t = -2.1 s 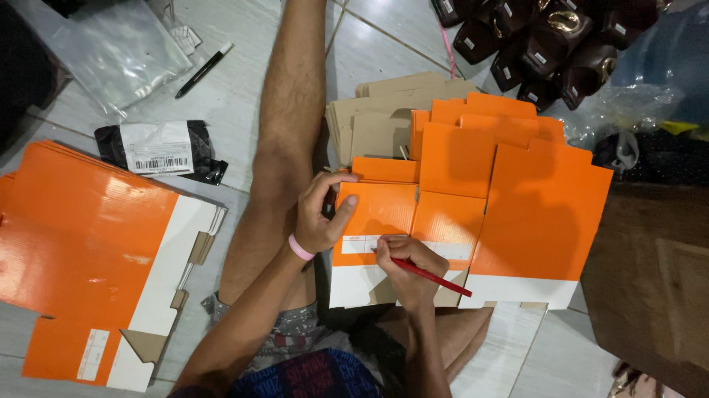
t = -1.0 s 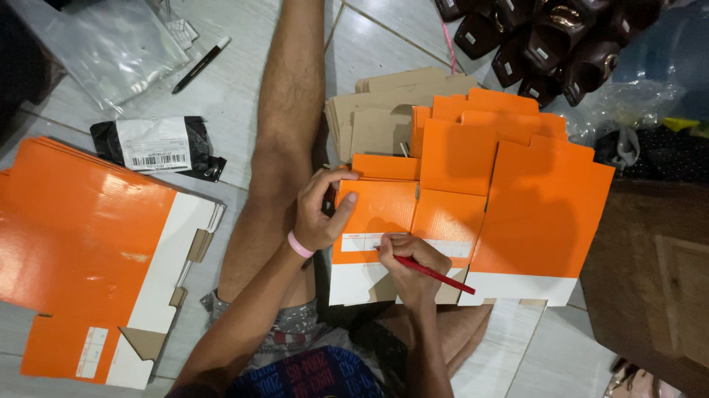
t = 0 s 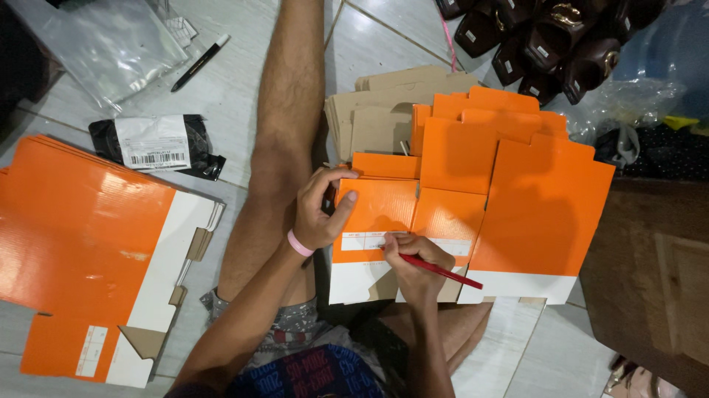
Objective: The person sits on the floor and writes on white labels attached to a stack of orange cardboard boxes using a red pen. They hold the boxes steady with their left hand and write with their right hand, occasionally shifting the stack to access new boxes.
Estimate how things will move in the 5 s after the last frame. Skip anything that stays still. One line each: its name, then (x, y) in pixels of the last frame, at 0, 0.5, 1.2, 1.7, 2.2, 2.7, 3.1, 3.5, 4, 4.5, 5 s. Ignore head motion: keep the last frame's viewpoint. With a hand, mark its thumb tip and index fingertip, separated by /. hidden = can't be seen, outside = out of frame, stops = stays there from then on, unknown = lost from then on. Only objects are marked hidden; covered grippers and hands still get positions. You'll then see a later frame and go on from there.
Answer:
red pen: (436, 269) (437, 267) (440, 266) (449, 276) (451, 274) (451, 271) (480, 285) (459, 283) (511, 356) (552, 324) (550, 342)
flat orange cardboard box: (522, 222) (522, 222) (522, 222) (522, 222) (522, 222) (522, 222) (522, 222) (553, 232) (550, 240) (542, 233) (518, 237)
flat orange cardboard box: (382, 218) (382, 218) (382, 218) (382, 218) (382, 218) (382, 218) (382, 218) (432, 228) (419, 238) (408, 225) (370, 207)
left hand: (355, 192)/(351, 175) (355, 192)/(350, 176) (354, 192)/(351, 175) (354, 191)/(351, 174) (353, 191)/(350, 175) (354, 191)/(351, 175) (335, 212)/(339, 172) (396, 229)/(397, 176) (383, 251)/(373, 202) (395, 234)/(378, 192) (329, 188)/(337, 165)
right hand: (387, 238)/(393, 250) (387, 238)/(394, 251) (390, 236)/(397, 252) (406, 239)/(409, 253) (404, 239)/(409, 255) (406, 238)/(410, 253) (438, 250)/(440, 266) (414, 243)/(419, 260) (548, 322)/(550, 312) (548, 266)/(540, 258) (549, 300)/(523, 312)

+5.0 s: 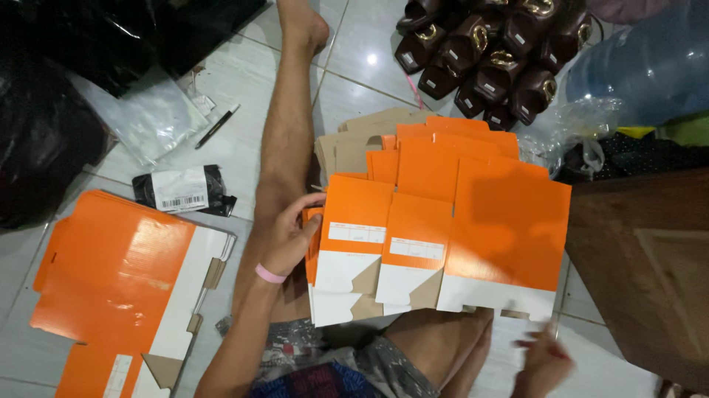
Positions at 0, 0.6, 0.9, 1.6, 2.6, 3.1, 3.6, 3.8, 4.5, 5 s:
red pen: (557, 353) (546, 304) (540, 280) (621, 302) (555, 328) (423, 279) stops
flat orange cardboard box: (487, 238) (465, 224) (462, 230) (547, 219) (499, 225) stops
flat orange cardboard box: hidden hidden hidden (379, 265) (370, 227) stops
left hand: (323, 213)/(328, 195) (346, 236)/(340, 212) (368, 264)/(356, 219) (345, 271)/(331, 248) (335, 207)/(327, 184) (343, 211)/(335, 183) (340, 206)/(330, 187) (341, 208)/(334, 193) stops
right hand: (547, 309)/(526, 326) (532, 249)/(525, 248) (525, 251)/(523, 245) (600, 256)/(590, 235) (582, 327)/(536, 277) (382, 259)/(385, 250) (381, 252)/(390, 263) stops

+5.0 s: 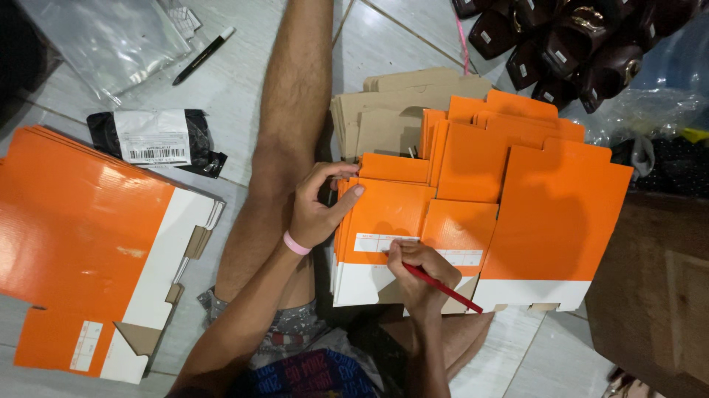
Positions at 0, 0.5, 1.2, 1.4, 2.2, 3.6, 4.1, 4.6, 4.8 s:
red pen: (438, 284) (437, 286) (445, 285) (441, 286) (448, 282) (457, 294) (458, 294) (460, 292) (482, 307)
left hand: (360, 189)/(354, 169) (361, 189)/(354, 170) (360, 190)/(354, 171) (360, 190)/(353, 170) (359, 190)/(354, 170) (359, 190)/(355, 168) (359, 188)/(355, 171) (350, 197)/(360, 177) (348, 203)/(359, 175)
right hand: (392, 246)/(401, 260) (395, 246)/(401, 259) (400, 246)/(403, 256) (397, 246)/(403, 260) (402, 244)/(406, 260) (420, 248)/(421, 255) (423, 249)/(423, 262) (423, 249)/(425, 258) (440, 260)/(438, 273)

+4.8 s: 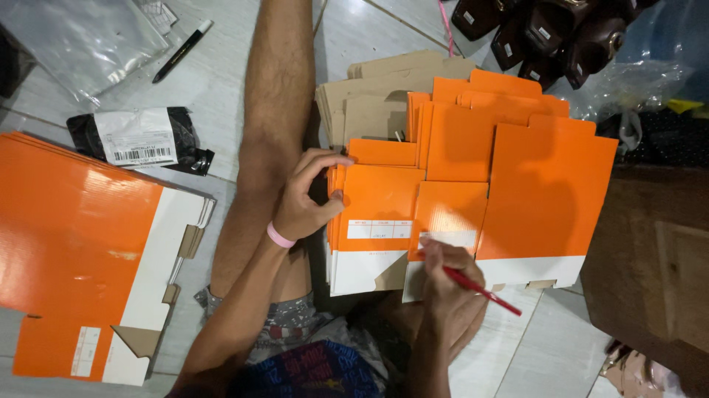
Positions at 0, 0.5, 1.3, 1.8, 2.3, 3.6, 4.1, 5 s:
red pen: (476, 287) (388, 296) (389, 309) (645, 281) (568, 240) (468, 281) (449, 270) (446, 270)
flat orange cardboard box: (523, 206) (523, 206) (523, 206) (523, 206) (508, 209) (547, 209) stops
flat orange cardboard box: (381, 209) (402, 216) (400, 218) (401, 216) (397, 214) hidden hidden hidden
flat orange cardboard box: hidden hidden hidden hidden (371, 213) (395, 216) (405, 211) (405, 211)
left hand: (338, 193)/(347, 163) (365, 198)/(363, 170) (357, 200)/(366, 185) (354, 211)/(368, 180) (412, 239)/(417, 210) (388, 238)/(355, 172) (381, 191)/(370, 167) (381, 191)/(370, 168)
right hand: (434, 244)/(432, 257) (330, 276)/(346, 290) (327, 298)/(345, 308) (668, 261)/(655, 256) (563, 231)/(546, 232) (436, 259)/(437, 246) (405, 238)/(413, 246) (402, 234)/(410, 245)

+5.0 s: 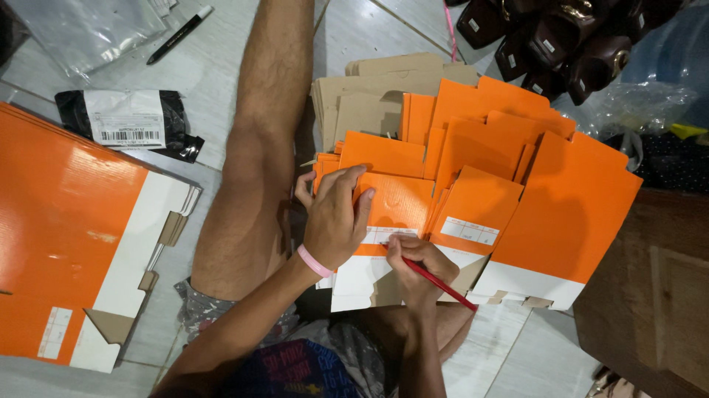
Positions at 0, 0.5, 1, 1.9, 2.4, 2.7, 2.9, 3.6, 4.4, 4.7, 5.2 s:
red pen: (433, 279) (430, 277) (435, 274) (440, 275) (441, 274) (441, 274) (438, 274) (454, 281) (453, 278) (453, 276) (486, 303)
flat orange cardboard box: (395, 214) (395, 214) (395, 214) (395, 214) (395, 214) (395, 214) (395, 214) (395, 214) (395, 214) (395, 214) (400, 248)
left hand: (371, 192)/(363, 168) (370, 192)/(362, 169) (369, 191)/(362, 169) (369, 192)/(361, 169) (368, 192)/(360, 169) (368, 192)/(361, 170) (368, 192)/(362, 169) (368, 190)/(361, 167) (367, 190)/(360, 168) (366, 189)/(360, 167) (375, 237)/(364, 192)
right hand: (392, 239)/(399, 251) (393, 238)/(398, 248) (393, 237)/(398, 249) (397, 237)/(403, 250) (396, 236)/(402, 251) (400, 236)/(404, 251) (396, 236)/(403, 251) (418, 235)/(420, 248) (417, 236)/(419, 246) (420, 237)/(422, 249) (469, 264)/(468, 278)

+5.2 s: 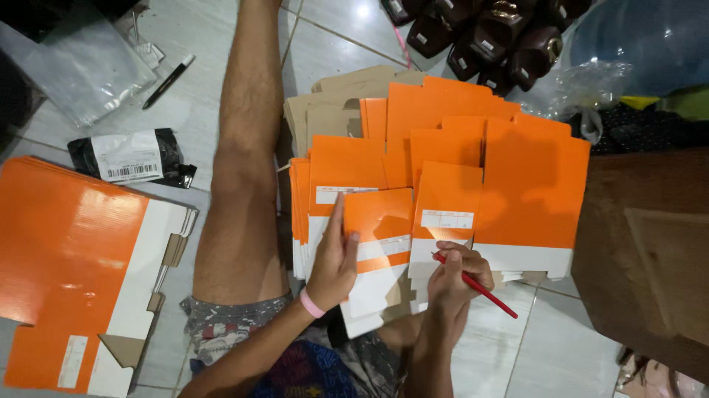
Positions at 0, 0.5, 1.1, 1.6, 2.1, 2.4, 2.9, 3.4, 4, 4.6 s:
red pen: (476, 286) (492, 323) (527, 314) (558, 294) (531, 281) (513, 274) (569, 295) (447, 223) (473, 207) (421, 233)
flat orange cardboard box: (510, 201) (507, 212) (491, 224) (478, 224) (469, 206) (450, 210) (509, 250) (354, 112) (72, 256) (86, 229)
flat orange cardboard box: (379, 238) (388, 289) (367, 222) (345, 177) (346, 178) hidden hidden hidden hidden hidden
left hand: (358, 234)/(342, 194) (361, 313)/(338, 270) (327, 253)/(306, 227) (318, 197)/(309, 164) (316, 200)/(314, 177) (348, 226)/(326, 196) (329, 232)/(314, 195) (126, 198)/(130, 189) (36, 327)/outside (351, 146)/(341, 109)
right hand: (455, 252)/(456, 266) (473, 286)/(470, 302) (543, 277)/(567, 277) (539, 254)/(532, 258) (526, 251)/(519, 247) (505, 240)/(503, 231) (582, 257)/(582, 244) (427, 184)/(453, 151) (529, 206)/(467, 189) (380, 207)/(388, 202)

